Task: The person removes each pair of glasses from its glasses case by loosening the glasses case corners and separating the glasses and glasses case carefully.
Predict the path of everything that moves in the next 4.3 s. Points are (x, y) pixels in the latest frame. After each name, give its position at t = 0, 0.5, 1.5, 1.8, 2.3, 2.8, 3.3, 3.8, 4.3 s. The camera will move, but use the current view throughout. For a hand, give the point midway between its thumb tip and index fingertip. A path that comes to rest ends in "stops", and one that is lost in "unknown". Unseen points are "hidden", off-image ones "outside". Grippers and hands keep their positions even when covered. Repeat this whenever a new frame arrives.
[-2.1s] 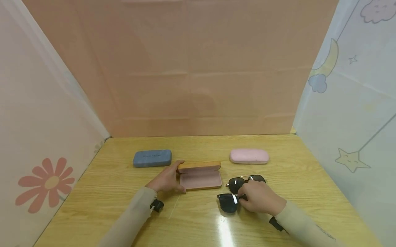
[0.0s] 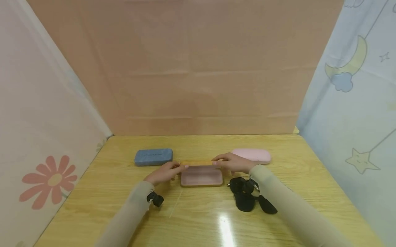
orange glasses case: (202, 173) (202, 174) (201, 175) (201, 175) (201, 174) (201, 167) (198, 158) stops
right hand: (215, 165) (216, 168) (215, 172) (215, 173) (215, 175) (214, 172) (210, 161) (222, 153) (257, 157)

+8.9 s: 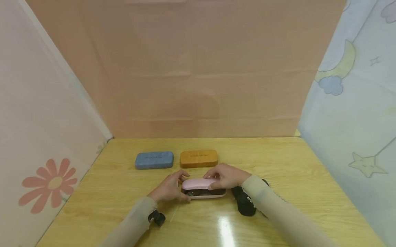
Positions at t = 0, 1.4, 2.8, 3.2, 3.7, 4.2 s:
right hand: (209, 187) (209, 186) (209, 179) (210, 176) (209, 189) (211, 194)

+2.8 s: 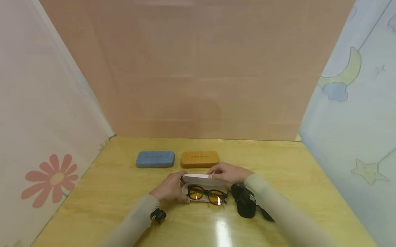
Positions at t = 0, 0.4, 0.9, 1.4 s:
right hand: (210, 180) (210, 177) (209, 190) (211, 195)

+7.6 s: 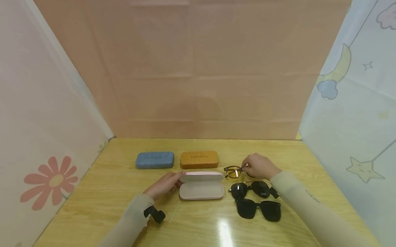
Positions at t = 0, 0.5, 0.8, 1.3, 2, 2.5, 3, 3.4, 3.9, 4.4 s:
yellow-lens glasses: (243, 172) (248, 177) stops
left hand: (188, 179) (189, 179) (190, 179) (190, 181) (190, 186) (190, 188) (190, 188) (190, 190) stops
right hand: (246, 171) (243, 172) (226, 169) (216, 178) (216, 182) (216, 186) (216, 186) (216, 189) stops

